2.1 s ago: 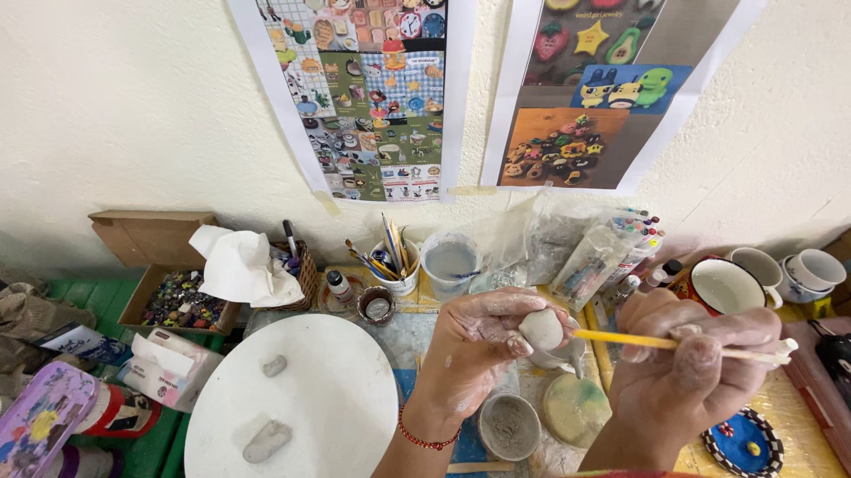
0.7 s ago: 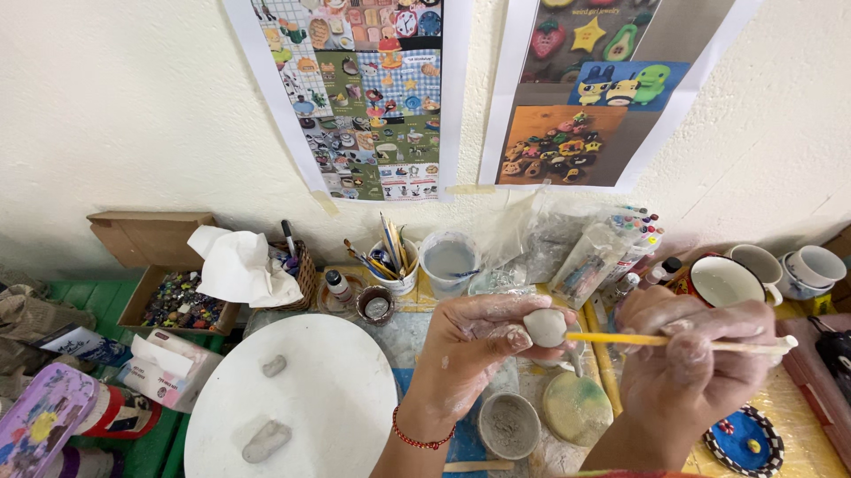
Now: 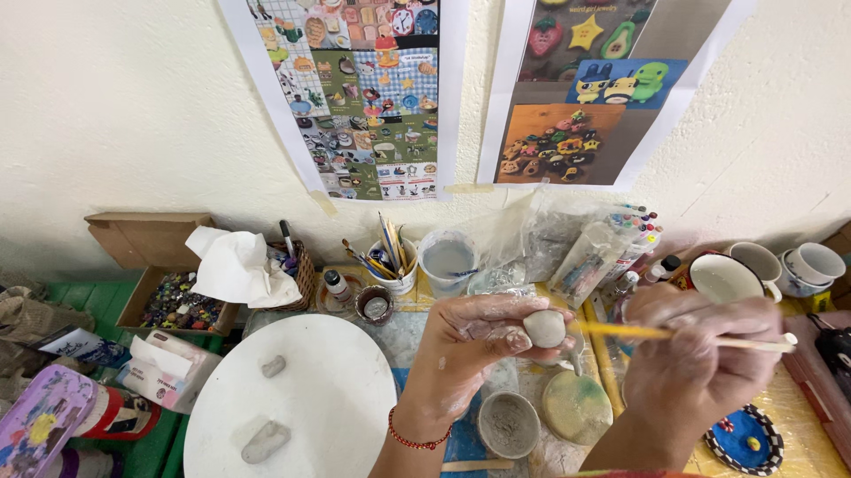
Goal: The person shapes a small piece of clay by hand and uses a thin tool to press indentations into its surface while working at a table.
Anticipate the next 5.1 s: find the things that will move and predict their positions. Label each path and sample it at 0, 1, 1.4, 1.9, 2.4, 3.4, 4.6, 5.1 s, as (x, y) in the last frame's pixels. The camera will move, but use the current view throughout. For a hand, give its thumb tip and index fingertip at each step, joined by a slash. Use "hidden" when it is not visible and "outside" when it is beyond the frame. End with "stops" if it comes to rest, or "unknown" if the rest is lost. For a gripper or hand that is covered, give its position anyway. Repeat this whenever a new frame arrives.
small rounded gray clay piece: (544, 328) (551, 330) (547, 323) (553, 324) (534, 317) (509, 316) (549, 320) (559, 320)
thin yellow sculpting tool: (678, 336) (678, 347) (673, 342) (656, 339) (668, 325) (691, 305) (651, 336) (668, 320)
left hand: (527, 338)/(545, 306) (531, 342)/(545, 308) (528, 333)/(543, 298) (535, 336)/(551, 305) (517, 329)/(531, 269) (493, 335)/(508, 271) (517, 351)/(485, 237) (468, 317)/(487, 225)
right hand: (702, 330)/(698, 324) (698, 341)/(694, 337) (691, 332)/(691, 328) (671, 328)/(670, 329) (699, 315)/(685, 322) (699, 291)/(707, 305) (534, 335)/(594, 375) (540, 332)/(637, 325)

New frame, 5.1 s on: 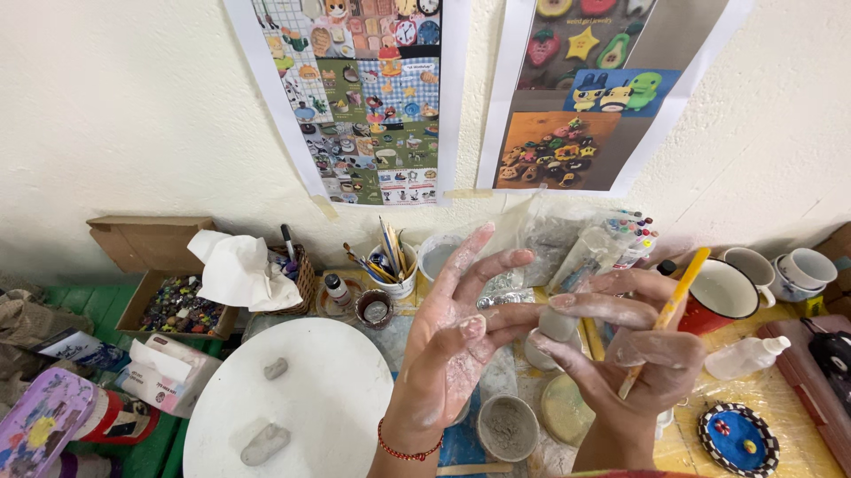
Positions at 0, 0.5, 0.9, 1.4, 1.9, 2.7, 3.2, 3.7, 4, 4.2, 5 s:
small rounded gray clay piece: (557, 323) (577, 321) (572, 319) (599, 298) (557, 306) (547, 309) (555, 317) stops
thin yellow sculpting tool: (664, 323) (685, 316) (677, 310) (703, 298) (646, 340) (641, 330) (660, 335) (660, 332) (649, 333) (651, 333) (664, 341)
left hand: (467, 319)/(486, 229) (474, 315)/(499, 230) (474, 318)/(497, 228) (469, 309)/(484, 227) (556, 339)/(540, 293) (538, 329)/(548, 303) (542, 345)/(546, 316) (532, 322)/(541, 317) (539, 322)/(548, 307) (539, 320)/(550, 306) (557, 354)/(557, 301)
right hand: (538, 335)/(633, 327) (554, 346)/(655, 329) (555, 340)/(642, 328) (572, 312)/(664, 315) (550, 314)/(608, 345) (543, 317)/(607, 344) (544, 327)/(618, 343) (544, 327)/(617, 343) (540, 318)/(611, 341) (542, 318)/(615, 347) (553, 327)/(623, 342)

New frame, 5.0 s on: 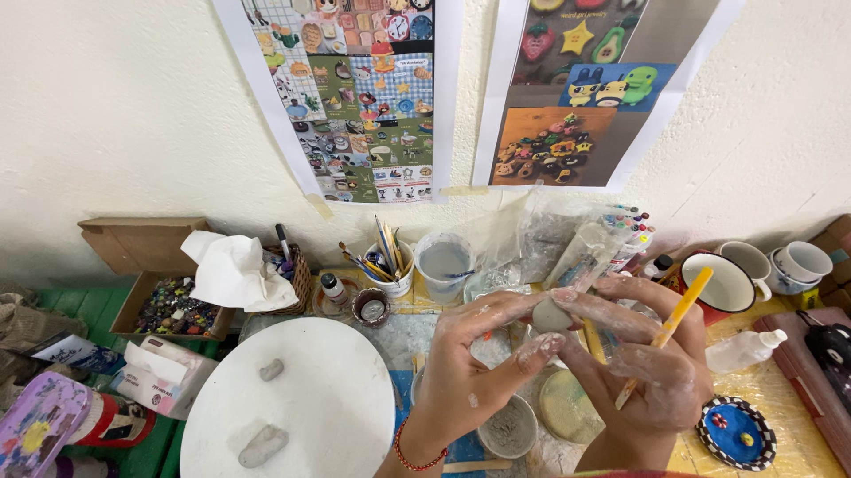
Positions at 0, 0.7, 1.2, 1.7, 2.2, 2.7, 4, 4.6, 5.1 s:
small rounded gray clay piece: (551, 316) (550, 316) (559, 323) (551, 313) (544, 320) (557, 315) (497, 269) (514, 306) (517, 317)
thin yellow sculpting tool: (664, 337) (657, 342) (676, 350) (658, 346) (657, 356) (667, 335) (751, 295) (558, 295) (557, 311)
left hand: (556, 351)/(555, 297) (544, 347)/(544, 304) (532, 332)/(552, 308) (542, 331)/(547, 301) (548, 338)/(551, 310) (535, 325)/(553, 305) (492, 284)/(498, 251) (506, 330)/(515, 290) (510, 343)/(523, 305)
right hand: (552, 324)/(622, 338) (544, 330)/(613, 349) (549, 337)/(637, 351) (543, 323)/(610, 353) (546, 326)/(616, 362) (546, 330)/(628, 340) (773, 316)/(708, 314) (545, 314)/(523, 285) (536, 327)/(524, 309)

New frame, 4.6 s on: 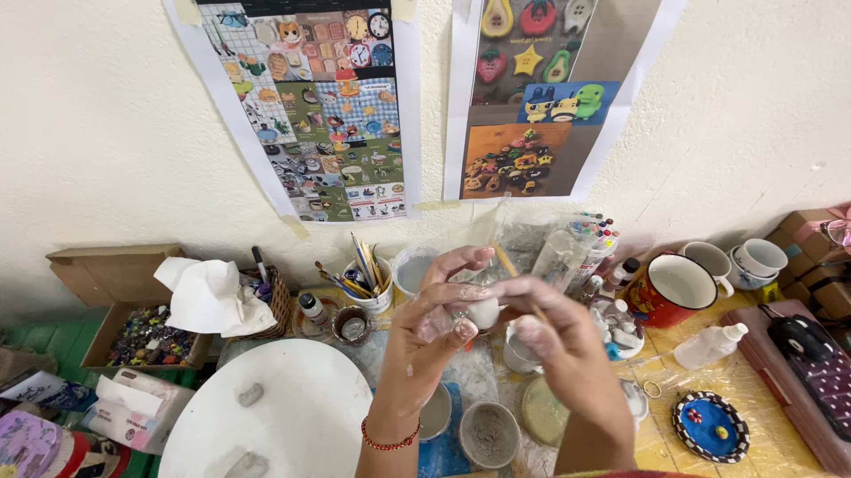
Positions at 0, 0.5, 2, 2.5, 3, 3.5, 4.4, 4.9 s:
small rounded gray clay piece: (483, 312) (489, 323) (520, 340) (515, 321) (511, 321) (511, 318) (515, 323) (516, 326)
thin yellow sculpting tool: (528, 300) (529, 316) (593, 300) (590, 284) (608, 286) stops
left hand: (477, 335)/(484, 297) (479, 348)/(491, 310) (517, 357)/(528, 318) (511, 339)/(495, 287) (521, 340)/(504, 295) (518, 337)/(503, 297) (520, 343)/(508, 304) (523, 344)/(518, 309)
right hand: (517, 319)/(495, 293) (509, 332)/(498, 315) (572, 348)/(560, 341) (540, 349)/(539, 306) (560, 337)/(560, 319) (567, 340)/(562, 321) (553, 344)/(554, 328) (558, 336)/(559, 326)

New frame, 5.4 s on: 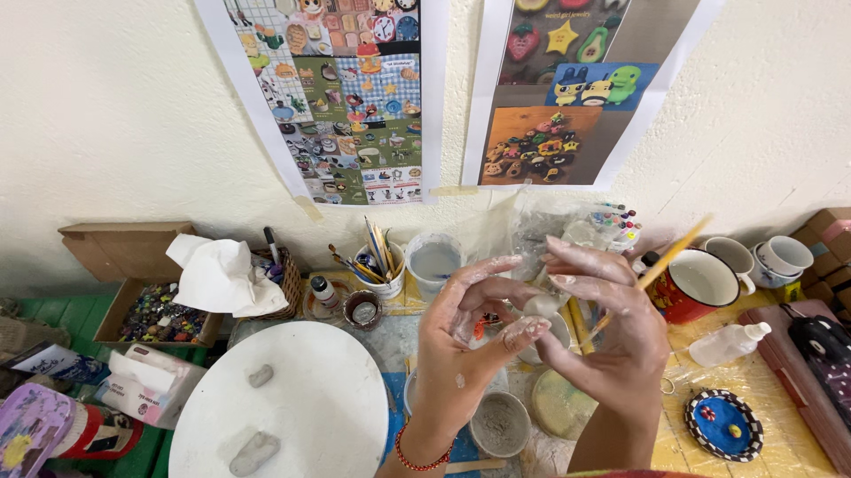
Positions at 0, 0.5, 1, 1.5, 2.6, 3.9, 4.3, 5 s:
small rounded gray clay piece: (540, 308) (536, 299) (519, 288) (518, 272) (487, 240) (533, 293) (508, 321) outside
thin yellow sculpting tool: (645, 280) (637, 293) (589, 276) (582, 264) (574, 267) (609, 275) (589, 290) (358, 453)
left hand: (543, 331)/(515, 262) (543, 323)/(528, 284) (529, 301)/(518, 278) (518, 289)/(519, 267) (485, 255)/(489, 229) (515, 305)/(528, 284) (508, 346)/(499, 309) outside
right hand: (531, 325)/(568, 283) (527, 315)/(556, 282) (524, 311)/(534, 270) (522, 294)/(530, 255) (529, 319)/(539, 252) (522, 313)/(543, 267) (484, 342)/(524, 269) (350, 477)/(349, 455)

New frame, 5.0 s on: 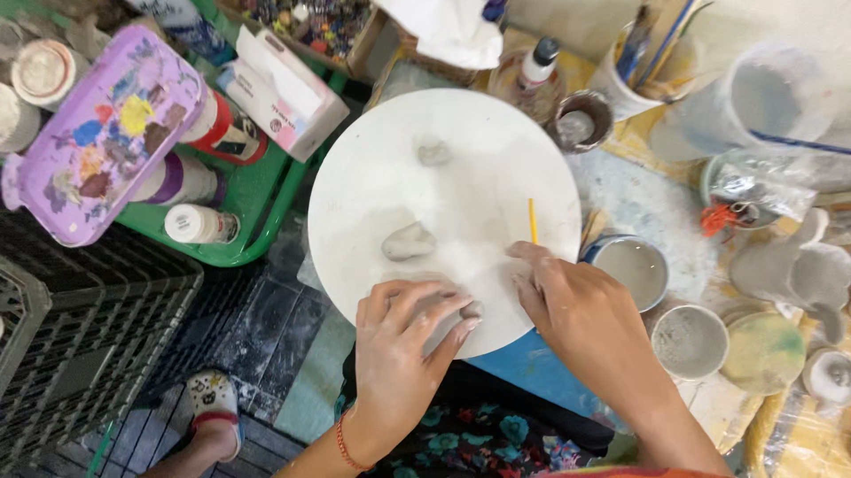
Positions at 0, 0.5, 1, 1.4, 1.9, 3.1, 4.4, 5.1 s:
small rounded gray clay piece: (469, 309) (463, 324) (500, 348) (506, 347) (508, 353) (513, 355) (512, 339) (608, 280)
thin yellow sculpting tool: (536, 259) (593, 337) (589, 330) (602, 351) (594, 361) (599, 362) (536, 276) (491, 257)
left hand: (473, 325)/(464, 297) (472, 333)/(470, 300) (492, 361)/(502, 331) (497, 361)/(509, 331) (496, 364)/(509, 336) (500, 365)/(511, 339) (516, 356)/(513, 324) (604, 306)/(607, 269)
right hand: (516, 280)/(522, 257) (588, 361)/(583, 333) (603, 356)/(607, 339) (599, 363)/(608, 351) (585, 367)/(591, 357) (575, 365)/(570, 369) (527, 311)/(554, 280) (780, 107)/(786, 88)

